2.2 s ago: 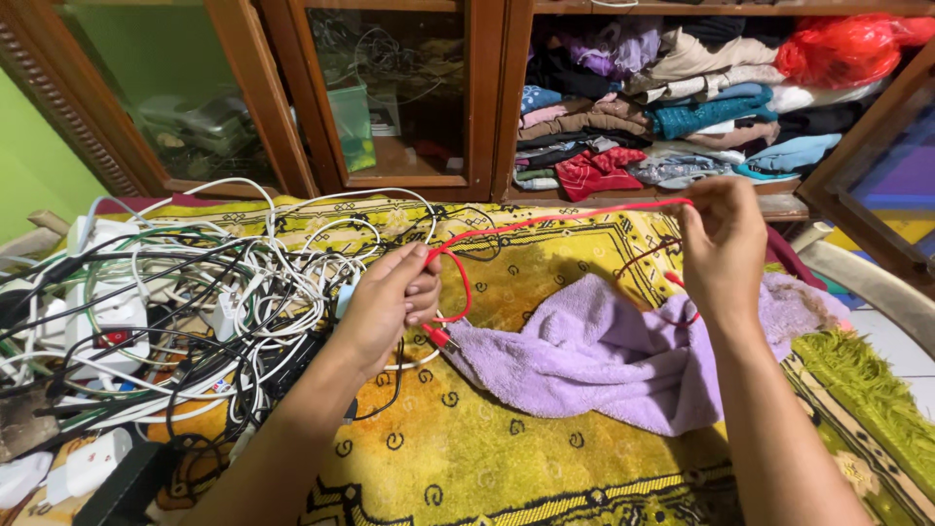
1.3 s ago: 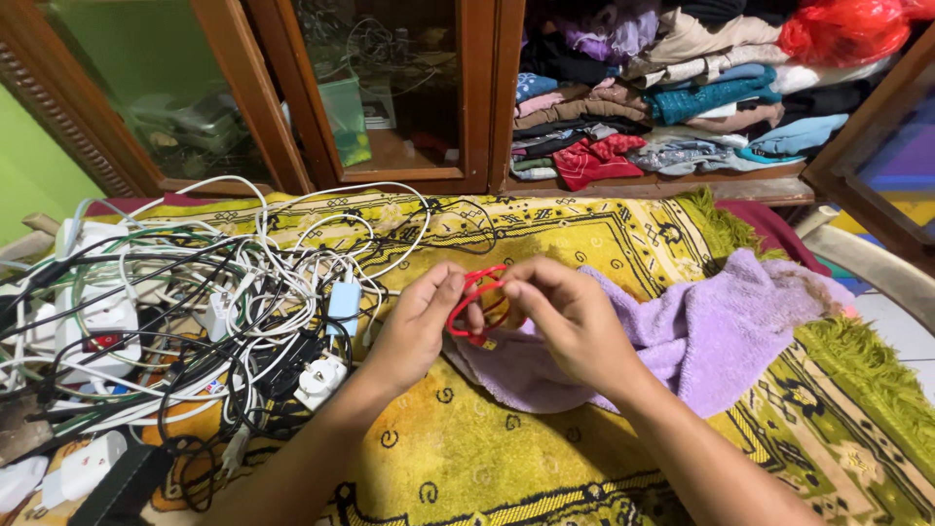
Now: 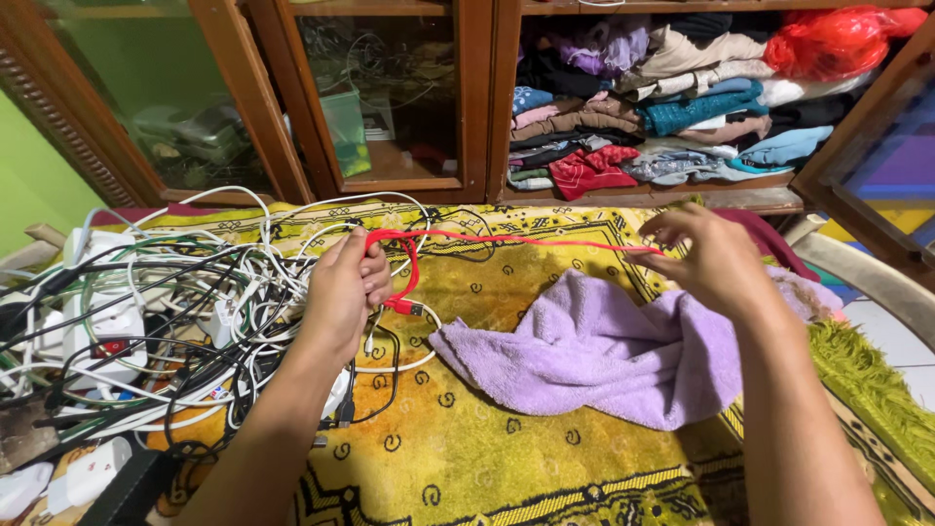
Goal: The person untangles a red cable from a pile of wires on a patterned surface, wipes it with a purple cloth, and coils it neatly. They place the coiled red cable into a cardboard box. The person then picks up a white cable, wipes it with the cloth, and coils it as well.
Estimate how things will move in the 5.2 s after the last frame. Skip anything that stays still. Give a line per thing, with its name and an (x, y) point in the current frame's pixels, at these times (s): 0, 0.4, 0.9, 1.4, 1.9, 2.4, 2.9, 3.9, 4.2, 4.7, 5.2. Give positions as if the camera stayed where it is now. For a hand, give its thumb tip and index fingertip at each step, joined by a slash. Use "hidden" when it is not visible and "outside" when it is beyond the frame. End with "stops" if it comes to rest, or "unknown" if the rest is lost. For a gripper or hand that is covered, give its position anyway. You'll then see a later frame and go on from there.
red USB cable: (424, 243) (416, 221) (463, 271) (433, 254) (447, 290) (477, 304) (483, 310) (468, 288) (458, 270) (440, 278) (479, 302)
left hand: (356, 228)/(369, 255) (328, 222)/(344, 246) (422, 258)/(434, 290) (383, 235)/(400, 267) (411, 251)/(427, 276) (457, 278)/(473, 307) (459, 280)/(475, 308) (433, 259)/(440, 295) (416, 248)/(429, 283) (407, 246)/(422, 275) (458, 279)/(472, 313)
right hand: (639, 261)/(655, 236) (669, 263)/(685, 271) (548, 292)/(550, 204) (600, 235)/(608, 228) (498, 358)/(493, 347) (505, 286)/(498, 291) (496, 320)/(500, 270) (567, 264)/(575, 256) (620, 223)/(625, 217) (499, 378)/(512, 361) (503, 295)/(496, 303)

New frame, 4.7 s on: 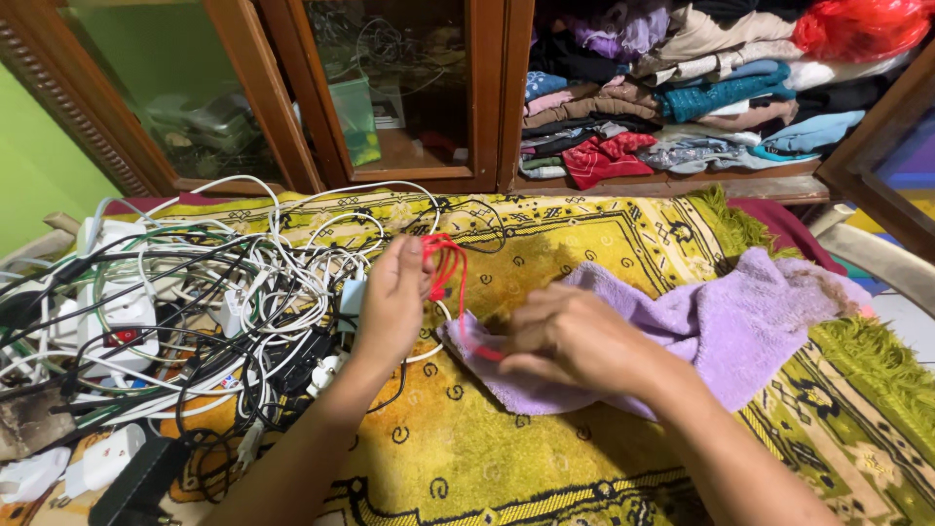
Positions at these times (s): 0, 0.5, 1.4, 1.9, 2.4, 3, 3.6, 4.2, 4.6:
red USB cable: (447, 272) (487, 297) (508, 314) (464, 276) (479, 274) (478, 288) (442, 283) (470, 293) (481, 297)
left hand: (414, 240)/(429, 268) (465, 274)/(480, 308) (466, 270)/(469, 314) (402, 259)/(430, 296) (430, 274)/(463, 269) (450, 271)/(472, 259) (403, 253)/(423, 263) (446, 277)/(457, 271) (455, 286)/(468, 278)
right hand: (507, 374)/(520, 358) (512, 290)/(504, 299) (510, 287)/(520, 250) (478, 312)/(465, 309) (505, 293)/(493, 319) (507, 292)/(486, 301) (472, 322)/(459, 333) (478, 320)/(492, 316) (488, 301)/(478, 283)

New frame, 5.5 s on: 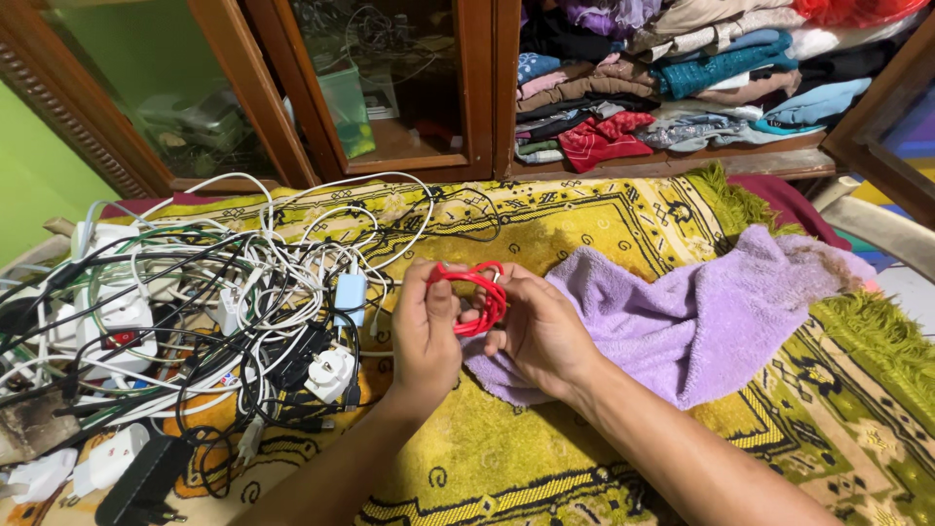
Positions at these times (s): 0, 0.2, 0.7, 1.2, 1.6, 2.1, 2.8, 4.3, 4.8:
red USB cable: (475, 295) (470, 297) (448, 284) (456, 283) (460, 287) (460, 286) (489, 285) (491, 287) (488, 293)
left hand: (443, 284)/(462, 277) (436, 282)/(456, 274) (415, 258)/(428, 256) (429, 262)/(441, 260) (429, 262)/(450, 256) (430, 263)/(451, 257) (451, 272)/(457, 266) (477, 284)/(478, 257) (475, 294)/(481, 271)
right hand: (506, 275)/(484, 275) (500, 277)/(478, 275) (483, 291)/(457, 279) (491, 279)/(482, 273) (485, 290)/(491, 244) (493, 281)/(478, 272) (512, 267)/(508, 267) (506, 273)/(499, 254) (504, 283)/(498, 257)

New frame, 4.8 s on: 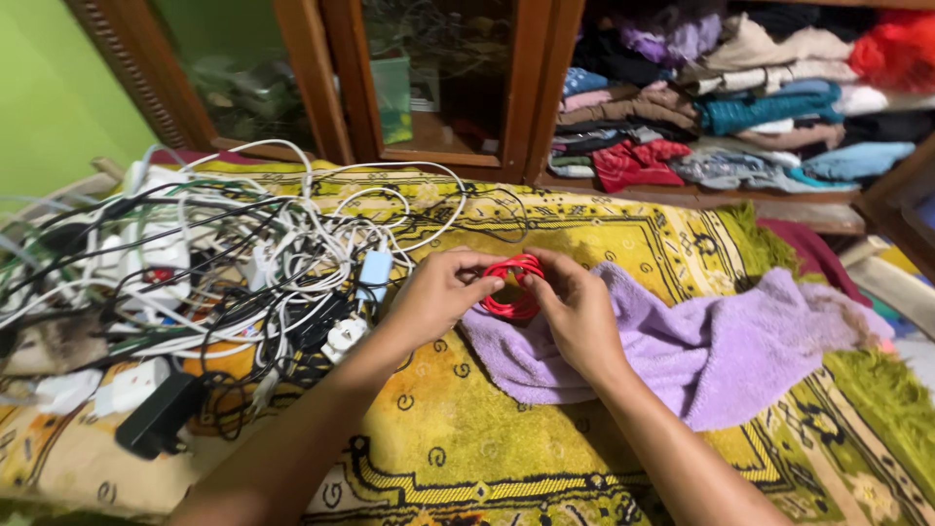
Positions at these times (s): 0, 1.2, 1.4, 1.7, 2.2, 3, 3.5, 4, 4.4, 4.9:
red USB cable: (511, 286) (191, 409) (203, 401) (238, 398) (289, 400) outside outside outside outside outside
left hand: (499, 284)/(507, 264) (136, 427)/(154, 394) (163, 402)/(184, 382) (205, 399)/(207, 374) (248, 430)/(247, 380) outside outside outside outside outside
right hand: (528, 278)/(525, 253) (282, 406)/(271, 395) (302, 404)/(301, 388) (301, 431)/(276, 407) (328, 381)/(352, 373) (151, 504)/(139, 461) outside outside outside outside

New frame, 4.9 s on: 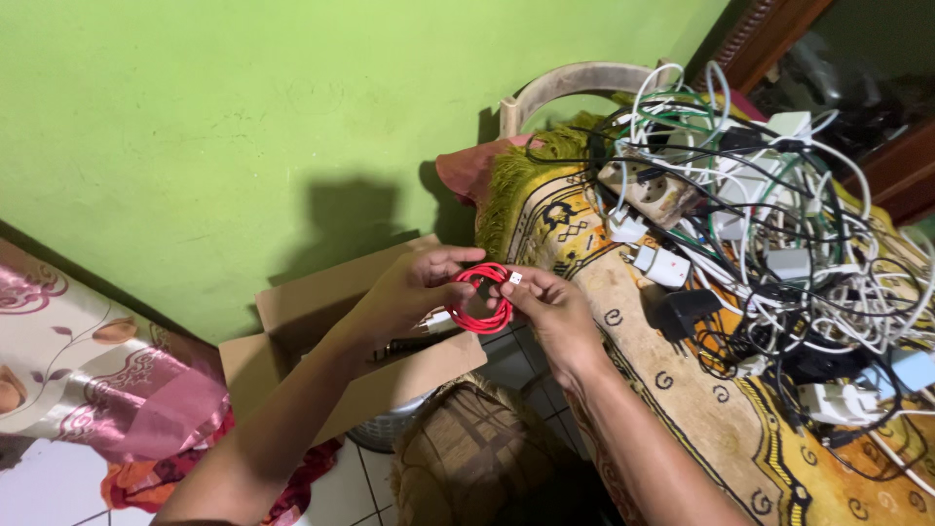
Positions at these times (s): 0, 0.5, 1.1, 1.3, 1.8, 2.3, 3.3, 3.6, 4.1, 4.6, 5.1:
red USB cable: (481, 297) (453, 286) (368, 329) (363, 341) (373, 344) (373, 351) hidden hidden hidden hidden hidden
left hand: (469, 289)/(478, 253) (447, 278)/(448, 256) (368, 318)/(375, 306) (361, 335)/(373, 325) (364, 328)/(365, 326) (376, 339)/(377, 340) (593, 267)/(606, 254) (786, 360)/(796, 355) outside outside outside
right hand: (505, 284)/(495, 275) (472, 272)/(463, 267) (444, 285)/(443, 274) (448, 287)/(447, 276) (444, 291)/(441, 281) (449, 276)/(442, 275) (634, 376)/(630, 351) (926, 501)/(924, 481) outside outside outside

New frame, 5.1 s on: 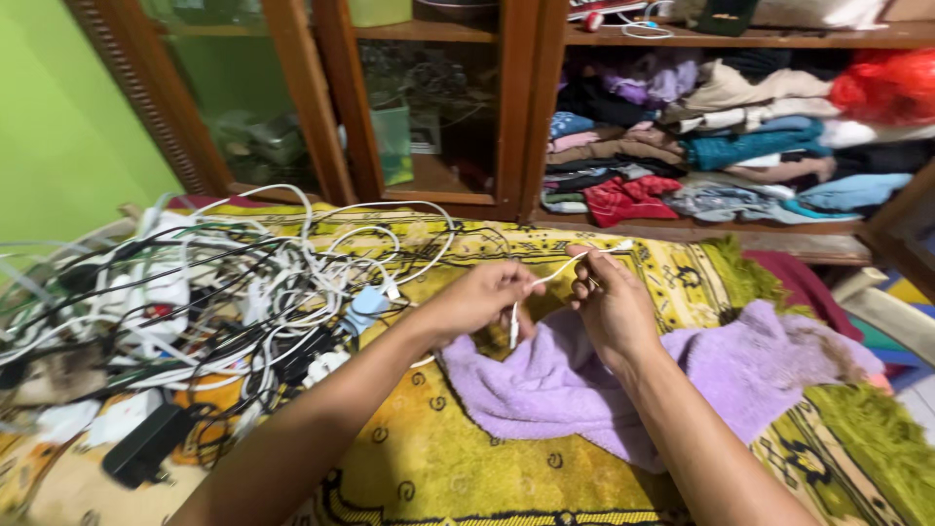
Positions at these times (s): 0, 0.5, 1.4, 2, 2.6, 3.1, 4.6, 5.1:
purple cloth: (679, 380) (679, 380) (636, 361) (637, 360) (639, 360) (631, 358) (662, 359) (659, 358)
short white USB cable: (549, 278) (535, 308) (448, 256) (464, 269) (473, 271) (478, 276) (539, 339) (532, 343)
left hand: (533, 289)/(541, 296) (503, 322)/(518, 335) (462, 262)/(471, 273) (491, 292)/(489, 300) (490, 286)/(491, 297) (495, 292)/(497, 302) (513, 387)/(512, 388) (504, 411)/(507, 409)
right hand: (596, 253)/(572, 249) (566, 278)/(556, 292) (515, 304)/(512, 320) (503, 308)/(485, 302) (501, 309)/(490, 321) (509, 299)/(488, 311) (565, 267)/(553, 271) (562, 265)/(547, 270)

